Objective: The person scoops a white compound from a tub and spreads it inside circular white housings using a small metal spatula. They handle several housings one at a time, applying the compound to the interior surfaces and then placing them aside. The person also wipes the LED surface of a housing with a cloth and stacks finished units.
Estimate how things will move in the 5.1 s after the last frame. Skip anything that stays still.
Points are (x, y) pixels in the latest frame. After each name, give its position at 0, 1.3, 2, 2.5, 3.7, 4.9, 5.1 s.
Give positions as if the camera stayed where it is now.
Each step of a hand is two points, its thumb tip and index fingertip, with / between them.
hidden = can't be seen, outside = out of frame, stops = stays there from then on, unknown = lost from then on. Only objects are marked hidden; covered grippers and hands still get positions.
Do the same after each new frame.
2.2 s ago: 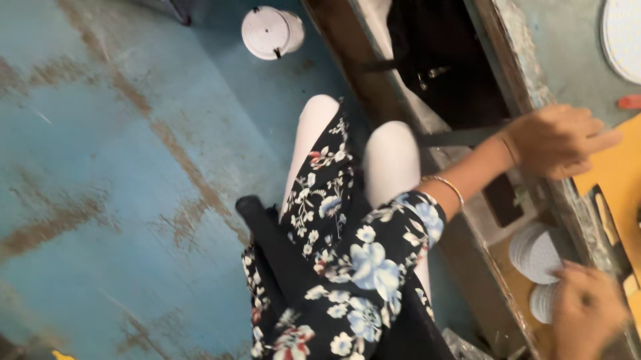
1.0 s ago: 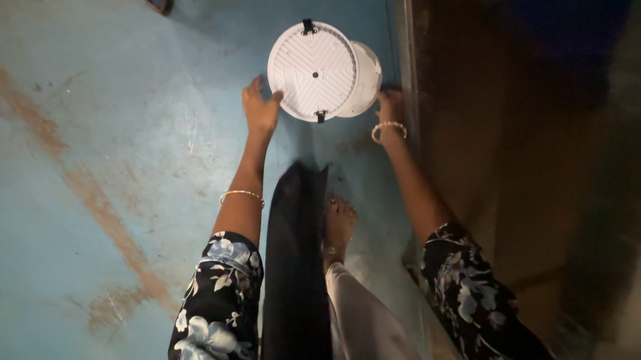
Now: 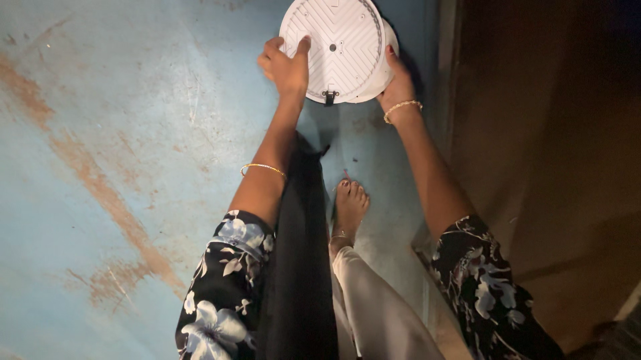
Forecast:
white round lamp housing with black clips: (332, 47) (341, 142) outside outside outside outside outside
round LED board: (382, 62) (364, 169) outside outside hidden hidden hidden
left hand: (310, 27)/(274, 24) (304, 132)/(318, 89) outside unknown
right hand: (390, 36)/(372, 35) (359, 232)/(352, 207) outside outside unknown

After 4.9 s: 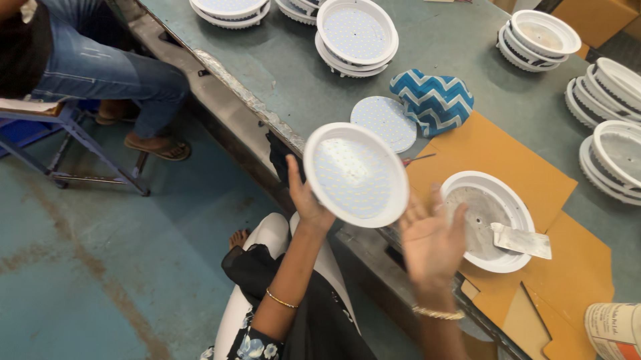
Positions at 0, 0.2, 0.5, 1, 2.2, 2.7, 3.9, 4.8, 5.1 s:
white round lamp housing with black clips: (363, 185) (371, 182) (357, 174) (354, 175) (344, 183) (339, 191) (311, 229) (341, 176) (347, 172)
round LED board: (361, 188) (370, 185) (354, 177) (352, 174) (344, 185) (339, 191) (312, 232) (341, 177) (346, 174)
blue chevron cloth: (433, 101) (433, 101) (433, 101) (447, 108) (412, 201) (405, 217) (394, 278) (408, 190) (409, 206)
right hand: (469, 203)/(433, 180) (480, 175)/(452, 161) (446, 87)/(473, 64) (451, 87)/(456, 88) (390, 206)/(395, 184) (385, 218)/(392, 197) (379, 269)/(386, 245) (390, 180)/(394, 155) (389, 194)/(397, 174)

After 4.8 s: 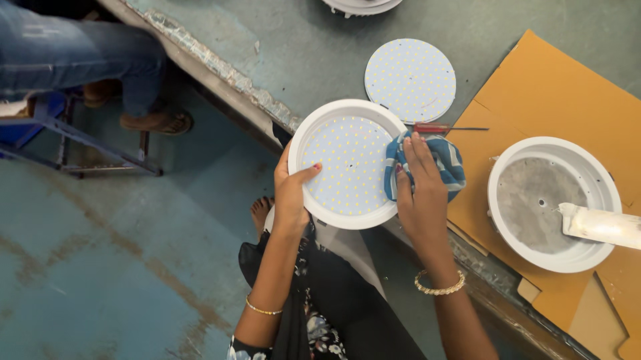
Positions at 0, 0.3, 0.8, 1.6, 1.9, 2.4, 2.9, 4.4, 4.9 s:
white round lamp housing with black clips: (350, 164) (356, 160) (356, 154) (355, 154) (357, 153) (327, 118) outside hidden hidden
round LED board: (350, 165) (355, 162) (354, 158) (354, 157) (355, 156) (327, 124) outside hidden hidden
blue chevron cloth: (425, 167) (424, 187) (383, 227) (421, 206) (418, 206) (365, 252) (416, 255) (364, 79) (360, 84)
left hand: (321, 169)/(309, 135) (324, 165)/(312, 131) (322, 162)/(310, 128) (322, 160)/(313, 126) (322, 159)/(314, 127) (284, 121)/(272, 102) outside/(214, 3) (364, 87)/(366, 60) (365, 101)/(360, 73)
right hand: (402, 170)/(406, 141) (402, 188)/(410, 163) (359, 235)/(365, 205) (399, 182)/(403, 154) (400, 192)/(405, 164) (410, 217)/(392, 203) (467, 224)/(448, 215) (593, 273)/(571, 281) (577, 284)/(566, 291)

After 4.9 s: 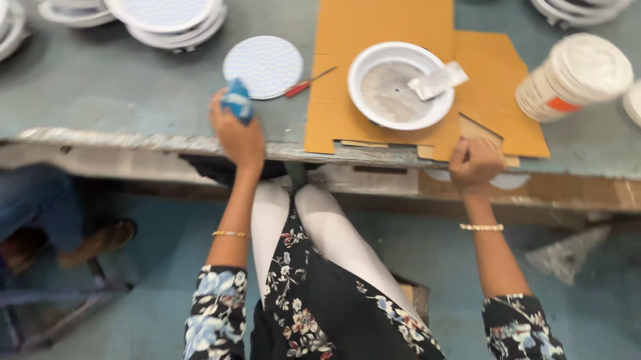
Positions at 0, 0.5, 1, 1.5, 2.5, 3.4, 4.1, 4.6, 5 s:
blue chevron cloth: (236, 101) (220, 106) (235, 19) (265, 31) stops
white round housing with bare metal interior: (401, 86) (401, 86) (401, 86) (401, 86) (401, 86) (396, 83) (414, 107) (413, 105) (408, 105)
small metal spatula: (438, 81) (438, 81) (438, 81) (438, 81) (438, 81) (446, 75) (433, 84) (430, 106) (415, 95)
left hand: (247, 110)/(229, 92) (224, 98)/(196, 89) outside (346, 262)/(336, 244) (317, 231)/(305, 224) (393, 60)/(399, 71) (409, 83)/(415, 89) (403, 79)/(411, 88) (387, 80)/(397, 89)
right hand: (463, 139)/(463, 149) (453, 142)/(457, 152) (449, 142)/(452, 156) (384, 247)/(388, 226) (496, 236)/(501, 225) (453, 91)/(460, 89) (440, 137)/(435, 110) (428, 157)/(423, 140) (412, 123)/(413, 113)

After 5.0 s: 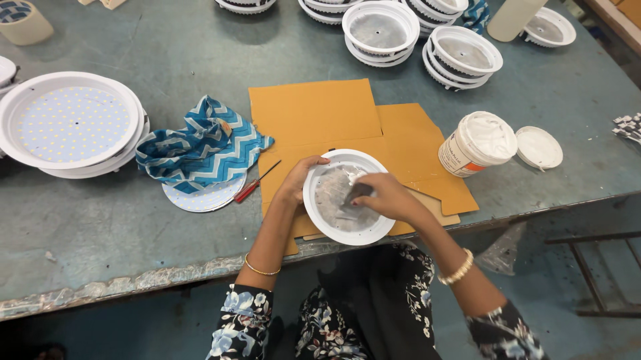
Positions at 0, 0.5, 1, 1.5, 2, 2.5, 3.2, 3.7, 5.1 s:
white round housing with bare metal interior: (351, 197) (346, 198) (344, 198) (345, 196) (343, 193) (355, 177) (371, 185) (379, 182) (384, 179)
small metal spatula: (356, 195) (419, 129) (480, 137) (494, 128) (491, 127) (462, 132) (375, 177) (375, 154) (380, 207)
left hand: (325, 160)/(335, 165) (322, 157)/(335, 162) (320, 158)/(331, 163) (321, 156)/(332, 162) (314, 149)/(328, 151) (323, 157)/(320, 152) (346, 168)/(339, 153) (367, 154)/(363, 141) (372, 153)/(369, 138)
right hand: (357, 204)/(355, 194) (420, 133)/(419, 125) (479, 143)/(477, 138) (491, 133)/(487, 127) (491, 126)/(490, 121) (465, 137)/(460, 126) (390, 187)/(385, 174) (380, 156)/(377, 153) (380, 213)/(382, 208)

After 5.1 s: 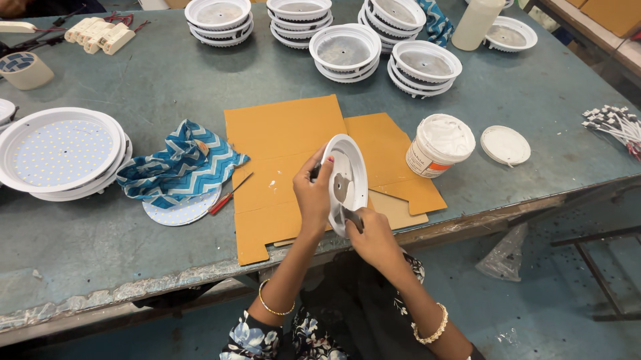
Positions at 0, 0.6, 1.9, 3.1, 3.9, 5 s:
small metal spatula: (351, 216) (355, 191) (346, 211) (367, 171) (351, 154) (344, 223)
left hand: (330, 160)/(328, 146) (326, 158)/(324, 146) (317, 163)/(314, 149) (323, 167)/(320, 152) (318, 174)/(316, 162) (305, 164)/(309, 156)
right hand: (347, 221)/(351, 216) (360, 199)/(352, 189) (355, 209)/(345, 200) (367, 178)/(360, 167) (345, 158)/(347, 158) (362, 232)/(337, 225)

